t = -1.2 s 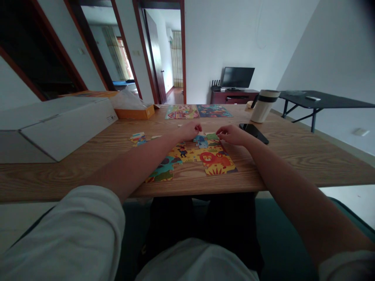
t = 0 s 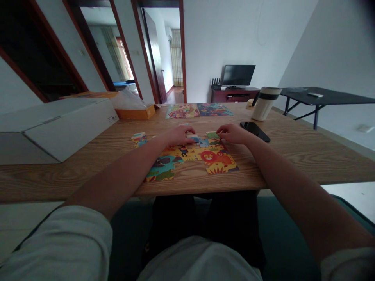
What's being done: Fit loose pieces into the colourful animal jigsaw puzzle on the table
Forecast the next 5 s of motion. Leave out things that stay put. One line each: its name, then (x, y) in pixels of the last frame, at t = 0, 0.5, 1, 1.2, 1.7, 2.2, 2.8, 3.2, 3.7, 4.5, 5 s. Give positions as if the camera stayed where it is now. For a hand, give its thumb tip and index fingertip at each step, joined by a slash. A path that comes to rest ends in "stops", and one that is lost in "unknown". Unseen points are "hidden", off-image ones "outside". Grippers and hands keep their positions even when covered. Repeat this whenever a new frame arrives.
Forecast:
blue puzzle piece with cream edge: (195, 138) (194, 139) (191, 139) (191, 139) (192, 141) (182, 140) (160, 129) (167, 134) stops
teal and cream patterned puzzle piece: (183, 124) (183, 124) (183, 124) (183, 124) (183, 124) (183, 124) (183, 124) (183, 124) (185, 126) (203, 135) (204, 136)
left hand: (194, 140)/(194, 134) (191, 143)/(191, 136) (187, 135)/(190, 131) (187, 134)/(191, 132) (195, 146)/(195, 139) (188, 136)/(191, 129) (159, 122)/(161, 119) (169, 128)/(170, 126) (187, 132)/(185, 122) (201, 134)/(201, 132) (206, 138)/(205, 136)
right hand: (221, 135)/(217, 136) (220, 136)/(217, 136) (220, 135)/(217, 136) (220, 136)/(217, 136) (220, 136)/(217, 137) (221, 134)/(218, 135) (226, 130)/(225, 131) (225, 131)/(222, 132) (222, 134)/(219, 134) stops

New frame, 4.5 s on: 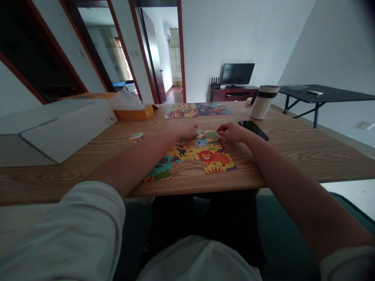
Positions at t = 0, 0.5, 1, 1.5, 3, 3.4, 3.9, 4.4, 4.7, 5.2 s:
left hand: (199, 134)/(199, 131) (205, 137)/(203, 135) (205, 138)/(205, 133) (204, 137)/(203, 134) (198, 133)/(200, 129) (201, 136)/(202, 135) (205, 137)/(205, 137) (205, 138)/(204, 137) (205, 138)/(208, 137) (204, 138)/(208, 134)
right hand: (220, 134)/(217, 134) (220, 133)/(217, 133) (219, 133)/(217, 133) (217, 135)/(214, 135) (216, 137)/(211, 138) stops

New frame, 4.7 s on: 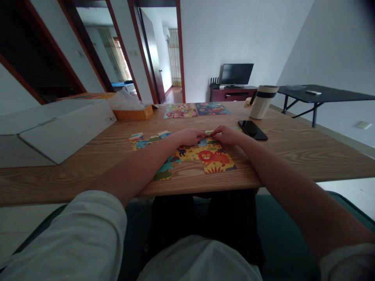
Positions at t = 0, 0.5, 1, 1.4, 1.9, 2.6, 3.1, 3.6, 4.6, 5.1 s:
teal and cream patterned puzzle piece: (204, 136) (205, 135) (203, 135) (203, 134) (200, 136) (140, 106) (139, 137) stops
green and teal puzzle piece: hidden hidden (235, 130) (235, 130) (235, 130) (226, 129) (213, 144) (187, 173) (177, 171) (176, 172)
left hand: (204, 138)/(208, 137) (204, 138)/(208, 134) (205, 137)/(204, 134) (206, 137)/(203, 133) (201, 129)/(203, 122) (139, 103)/(137, 98) (141, 141)/(143, 135) (146, 146)/(145, 137) (145, 144)/(145, 136) (145, 142)/(145, 136)
right hand: (213, 137)/(209, 138) (213, 137)/(209, 138) (207, 136)/(207, 132) (207, 136)/(208, 131) (234, 117)/(233, 114) (224, 129)/(226, 127) (191, 168)/(184, 165) (193, 183)/(186, 167) (181, 182)/(177, 166) (175, 182)/(171, 165)

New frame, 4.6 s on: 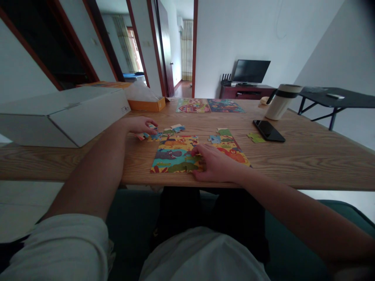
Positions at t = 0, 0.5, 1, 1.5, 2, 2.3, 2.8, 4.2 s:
multicoloured striped puzzle piece: (143, 136) (143, 136) (143, 136) (143, 136) (143, 136) (143, 136) (143, 136) (151, 142)
left hand: (159, 135)/(158, 127) (159, 133)/(158, 127) (162, 132)/(159, 127) (161, 132)/(158, 127) (160, 131)/(159, 127) (160, 131)/(159, 127) (160, 131)/(158, 127) (167, 141)/(161, 140)
right hand: (195, 174)/(191, 159) (190, 173)/(186, 157) (190, 174)/(187, 157) (190, 172)/(187, 157) (192, 173)/(186, 160) (194, 182)/(184, 169) (193, 189)/(184, 169) (186, 171)/(187, 165)

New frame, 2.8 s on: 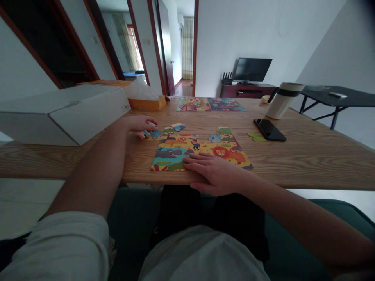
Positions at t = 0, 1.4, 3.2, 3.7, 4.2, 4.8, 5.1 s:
green and teal puzzle piece: (190, 162) (190, 163) (199, 157) stops
multicoloured striped puzzle piece: (144, 134) (151, 140) (163, 134) (136, 134) stops
left hand: (160, 130)/(158, 126) (167, 140)/(161, 139) (177, 129)/(174, 121) (152, 127)/(148, 126) (158, 137)/(155, 134) (157, 137)/(157, 130) (158, 135)/(156, 129)
right hand: (193, 188)/(184, 168) (186, 170)/(188, 164) unknown

